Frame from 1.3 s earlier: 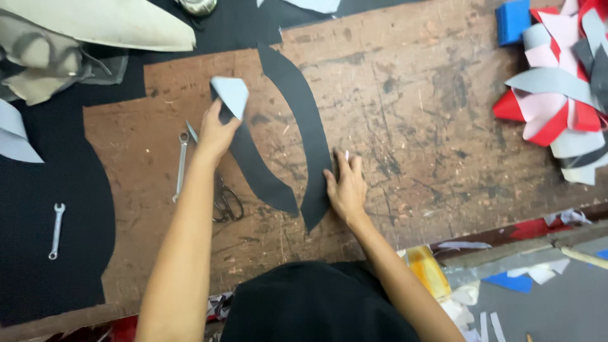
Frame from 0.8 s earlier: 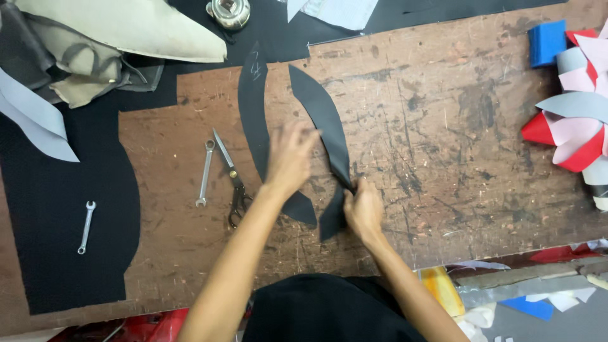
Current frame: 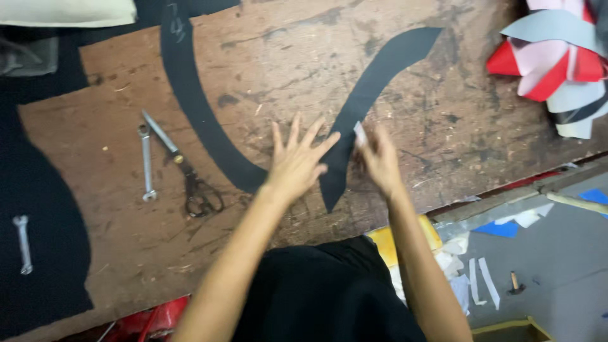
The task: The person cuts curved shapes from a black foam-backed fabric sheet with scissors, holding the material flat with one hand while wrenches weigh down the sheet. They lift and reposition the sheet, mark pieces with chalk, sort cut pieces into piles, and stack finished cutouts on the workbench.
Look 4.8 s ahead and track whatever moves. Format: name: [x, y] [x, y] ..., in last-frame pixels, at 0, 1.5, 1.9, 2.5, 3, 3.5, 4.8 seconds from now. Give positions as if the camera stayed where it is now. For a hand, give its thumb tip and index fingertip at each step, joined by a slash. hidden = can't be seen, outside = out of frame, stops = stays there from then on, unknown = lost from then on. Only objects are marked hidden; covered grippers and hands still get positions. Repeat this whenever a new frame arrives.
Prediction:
curved black and grey fabric strip: [198, 109] [198, 109] [198, 109] [198, 109] [198, 109] [212, 138] [355, 99]
curved black and grey fabric strip: [359, 103] [355, 115] stops
white chalk stick: [360, 132] [340, 177] [335, 194] [340, 200] [407, 155] [400, 119] [399, 139]
left hand: [323, 174]/[338, 138] [329, 204]/[340, 151] [324, 210]/[341, 150] [326, 212]/[342, 150] [292, 153]/[284, 123] [210, 107]/[184, 97] [344, 112]/[341, 88]
right hand: [357, 141]/[360, 127] [344, 185]/[341, 179] [340, 201]/[337, 194] [343, 207]/[341, 201] [398, 167]/[393, 156] [381, 125]/[386, 115] [382, 148]/[389, 138]

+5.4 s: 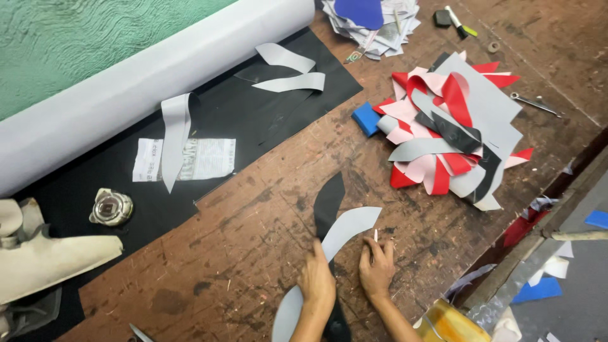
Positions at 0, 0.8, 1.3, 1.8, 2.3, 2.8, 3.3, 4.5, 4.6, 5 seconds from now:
curved black and grey fabric strip: [331, 245] [275, 91] stops
white chalk stick: [375, 236] [378, 239] [376, 245] [376, 240] [357, 259] [358, 259] [350, 269] [334, 292] [332, 294] [331, 288]
curved black and grey fabric strip: [175, 138] [175, 138] [191, 133] [300, 241] [297, 267] [283, 269] [288, 266] [282, 276] [279, 279] [268, 280]
curved black and grey fabric strip: hidden hidden hidden [311, 265] [308, 294] [257, 268] stops
left hand: [324, 267]/[314, 241] [241, 89]/[227, 62] [191, 110]/[184, 108] [289, 302]/[294, 271] [283, 298]/[263, 272] [228, 285]/[209, 266] [236, 272]/[234, 260] [220, 261]/[217, 258] [219, 256]/[217, 253] [206, 234]/[202, 225]
right hand: [366, 248]/[366, 239] [366, 250]/[368, 243] [365, 256]/[369, 250] [365, 251]/[366, 244] [342, 277]/[349, 259] [342, 285]/[349, 266] [347, 286]/[349, 280] [334, 307]/[328, 300] [332, 308]/[325, 301] [330, 303]/[324, 294]

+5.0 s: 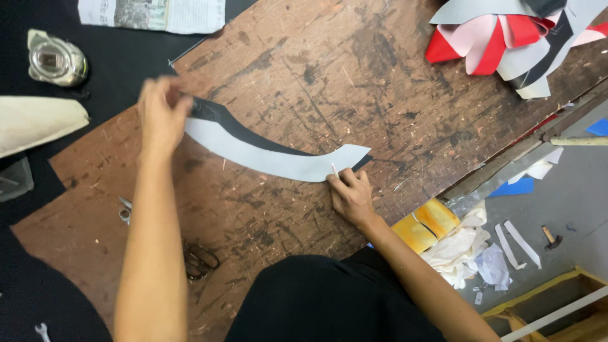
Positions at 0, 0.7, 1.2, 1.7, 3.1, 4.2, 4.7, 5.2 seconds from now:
curved black and grey fabric strip: outside outside outside outside outside outside outside [299, 228]
white chalk stick: [335, 171] [375, 148] [375, 146] [379, 147] [374, 147] [420, 113] [415, 111] [331, 119]
curved black and grey fabric strip: [266, 161] [272, 155] [288, 162] [275, 157] [279, 162] [304, 127] stops
curved black and grey fabric strip: [261, 142] [247, 126] [285, 170] [280, 168] [279, 166] hidden [294, 137] [294, 137]
left hand: [189, 103]/[183, 91] [204, 109]/[202, 94] [283, 175]/[293, 151] [256, 148]/[255, 128] [222, 127]/[200, 113] outside outside [285, 257]/[333, 207]
right hand: [332, 185]/[328, 176] [358, 162]/[366, 150] [359, 165]/[368, 157] [366, 164]/[372, 159] [360, 167]/[369, 162] [395, 121]/[404, 116] [393, 121]/[399, 118] [348, 173]/[326, 151]

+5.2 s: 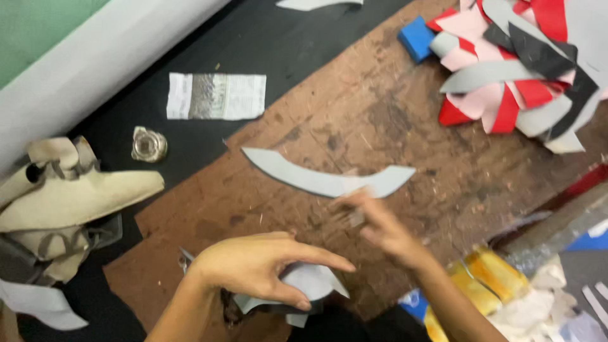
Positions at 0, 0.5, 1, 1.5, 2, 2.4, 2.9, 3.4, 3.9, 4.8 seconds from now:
curved black and grey fabric strip: [306, 283] [296, 306] [341, 189] [346, 207] [368, 204] [421, 190] outside outside [336, 31] [317, 22]
white chalk stick: [352, 182] [335, 277] [379, 175] [389, 195] [427, 139] [499, 83] outside outside outside [346, 124]
curved black and grey fabric strip: [323, 183] [323, 183] [323, 183] [323, 183] [354, 189] [417, 192] outside outside [329, 29] hidden
curved black and grey fabric strip: [318, 193] [318, 193] [318, 193] [330, 198] [341, 204] [418, 193] outside outside [322, 23] hidden
left hand: [303, 307]/[346, 264] [263, 321]/[281, 287] [291, 198]/[299, 190] [320, 209]/[323, 181] [341, 217]/[350, 186] [423, 200]/[423, 140] [344, 152]/[340, 134] [342, 162]/[337, 141] [349, 168]/[341, 146] [345, 164]/[333, 143]
right hand: [369, 231]/[350, 209] [349, 303]/[350, 296] [402, 206]/[398, 203] [408, 215]/[395, 199] [435, 166]/[430, 144] [413, 220]/[410, 184] outside [501, 17]/outside [350, 5]/outside [350, 139]/[351, 133]

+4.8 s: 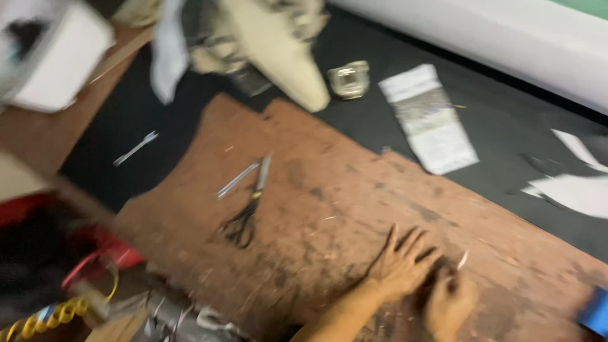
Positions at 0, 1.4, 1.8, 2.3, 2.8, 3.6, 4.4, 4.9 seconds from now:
long curved grey and black strip: [165, 62] [165, 62] [180, 43] [127, 124] [44, 167] [92, 125] [181, 158] [185, 164]
long curved grey and black strip: [175, 46] [175, 46] [175, 46] [162, 80] [166, 86] stops
small silver wrench: [136, 148] [80, 117] [65, 119] stops
silver ratchet wrench: [237, 180] [253, 176] [288, 194] [282, 207] stops
black-handled tailor scissors: [254, 201] [250, 200] [279, 220] [280, 229] stops
left hand: [420, 275]/[436, 253] [109, 128]/[108, 121] [190, 68]/[174, 58] [127, 161]/[127, 124] [20, 166]/[61, 152] [51, 132]/[91, 174] [177, 149]/[194, 127] [182, 151]/[201, 123]
right hand: [449, 270]/[454, 267] [257, 191]/[273, 187] [286, 208]/[300, 211] [242, 216]/[244, 209] [70, 200]/[66, 188] [93, 161]/[138, 151] [139, 191]/[164, 191] [145, 209]/[161, 207]

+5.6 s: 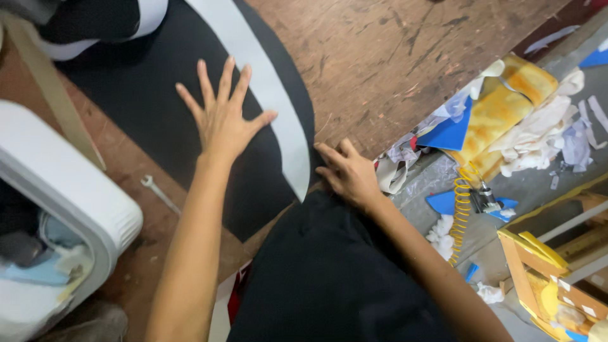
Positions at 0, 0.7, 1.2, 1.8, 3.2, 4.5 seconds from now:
long curved grey and black strip: [264, 81] [264, 81] [245, 54] stops
long curved grey and black strip: [144, 21] [144, 21] [144, 21] [90, 4] [175, 91] [170, 90]
left hand: [279, 118]/[248, 68] [273, 105]/[239, 57] [223, 39]/outside [151, 59]/[148, 53] [252, 131]/[221, 92] [256, 123]/[211, 95]
right hand: [319, 170]/[318, 144] [304, 137]/[305, 109] [285, 129]/[288, 100] [290, 123]/[291, 98] [300, 122]/[301, 100] [302, 134]/[309, 111]

